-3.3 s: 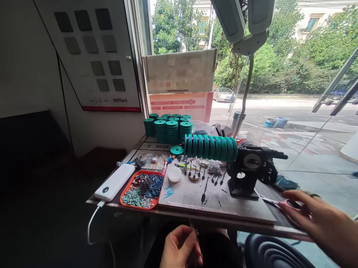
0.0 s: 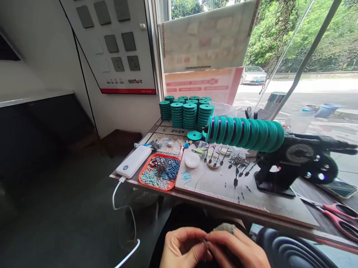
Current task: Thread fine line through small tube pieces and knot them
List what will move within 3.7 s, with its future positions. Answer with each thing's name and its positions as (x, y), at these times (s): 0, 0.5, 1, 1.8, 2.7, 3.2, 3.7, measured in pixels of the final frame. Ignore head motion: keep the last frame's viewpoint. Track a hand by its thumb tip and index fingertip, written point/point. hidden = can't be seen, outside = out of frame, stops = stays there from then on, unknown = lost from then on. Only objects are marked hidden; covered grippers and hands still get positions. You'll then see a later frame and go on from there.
left hand: (206, 243)/(204, 235) (205, 245)/(205, 246) stops

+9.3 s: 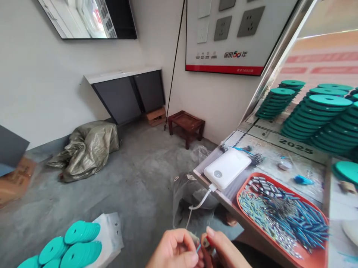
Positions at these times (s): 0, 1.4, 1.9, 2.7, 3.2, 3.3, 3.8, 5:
small blue tube piece: (199, 247) (190, 255) (188, 252) (188, 255) (189, 256) (189, 256) (189, 254) hidden
left hand: (197, 259)/(191, 257) outside/(183, 265) (189, 265)/(182, 262) (190, 267)/(182, 265) outside/(183, 266) (192, 267)/(183, 265) (192, 267)/(183, 265) (187, 251)/(184, 240)

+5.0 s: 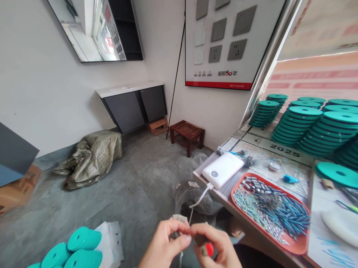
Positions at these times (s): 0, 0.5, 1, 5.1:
small glue tube with red end: (207, 249) (211, 234) (205, 244) (306, 180)
left hand: (188, 236)/(185, 229) (192, 234)/(190, 233) (196, 235)/(194, 244) outside
right hand: (195, 246)/(186, 232) (193, 232)/(195, 238) (200, 216)/(199, 244) outside

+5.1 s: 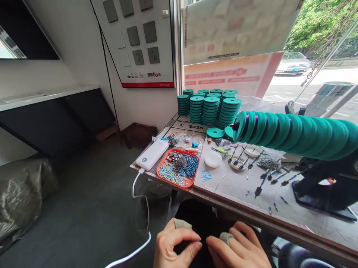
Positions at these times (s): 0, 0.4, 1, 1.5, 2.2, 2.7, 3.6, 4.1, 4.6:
left hand: (202, 241)/(200, 242) (207, 243)/(203, 245) (207, 242)/(204, 245) (206, 241)/(205, 244) (200, 240)/(202, 243) (199, 231)/(203, 238) (210, 226)/(213, 218) (210, 225)/(213, 225) (208, 227)/(210, 220)

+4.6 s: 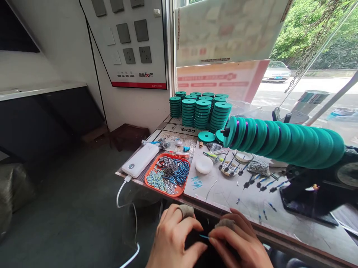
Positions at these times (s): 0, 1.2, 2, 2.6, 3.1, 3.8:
small blue tube piece: (204, 237) (195, 212) (196, 209) (197, 221) (195, 220) (201, 218)
left hand: (198, 243)/(201, 236) (173, 187)/(176, 193) (176, 185)/(179, 191) (189, 215)/(182, 203) (190, 220)/(187, 208) (197, 219)/(196, 210)
right hand: (215, 232)/(214, 244) (202, 209)/(199, 217) (203, 208)/(200, 215) (204, 221)/(202, 226) (203, 221)/(201, 225) (209, 218)/(206, 221)

